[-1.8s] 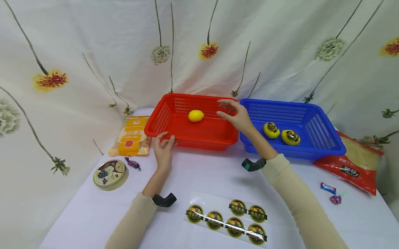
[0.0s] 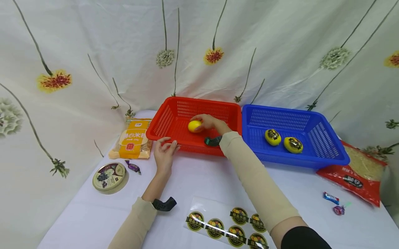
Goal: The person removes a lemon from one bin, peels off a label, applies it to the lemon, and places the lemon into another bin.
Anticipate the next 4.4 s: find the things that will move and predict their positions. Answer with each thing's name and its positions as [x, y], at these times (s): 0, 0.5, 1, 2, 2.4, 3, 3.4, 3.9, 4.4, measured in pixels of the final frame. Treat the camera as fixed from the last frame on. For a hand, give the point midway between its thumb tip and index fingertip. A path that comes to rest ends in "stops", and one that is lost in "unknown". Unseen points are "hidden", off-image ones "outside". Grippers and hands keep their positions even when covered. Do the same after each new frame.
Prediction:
yellow lemon: [195, 126] [202, 117] [239, 166] [242, 182] stops
round black and yellow fruit label: [239, 216] [239, 216] [239, 216] [239, 216] [239, 216] [242, 212] [242, 212] [251, 201] [247, 186]
left hand: [165, 139] [166, 139] [166, 138] [214, 184] [218, 202] [218, 201] [218, 201] [219, 186] [230, 179]
right hand: [185, 124] [191, 118] [229, 166] [242, 188] [236, 202] [234, 203] [235, 204] [245, 194] [241, 179]

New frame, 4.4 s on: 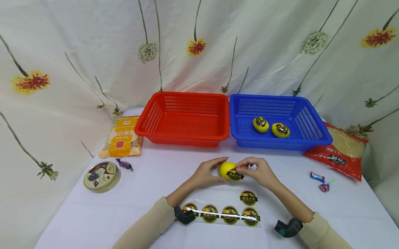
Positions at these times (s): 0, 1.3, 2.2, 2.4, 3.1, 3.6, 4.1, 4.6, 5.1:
right hand: [228, 168] [223, 168] [221, 172] [222, 172] [223, 172] [226, 169] [226, 169] [227, 170] [259, 151]

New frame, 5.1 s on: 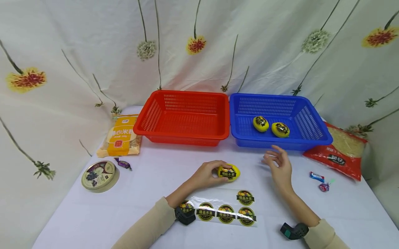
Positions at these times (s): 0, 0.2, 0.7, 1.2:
yellow lemon: [229, 173] [229, 173] [244, 130] [262, 122]
round black and yellow fruit label: [228, 174] [229, 174] [242, 131] [263, 121]
left hand: [222, 174] [222, 174] [237, 133] [257, 119]
right hand: [259, 151] [279, 140] [281, 135] [281, 135]

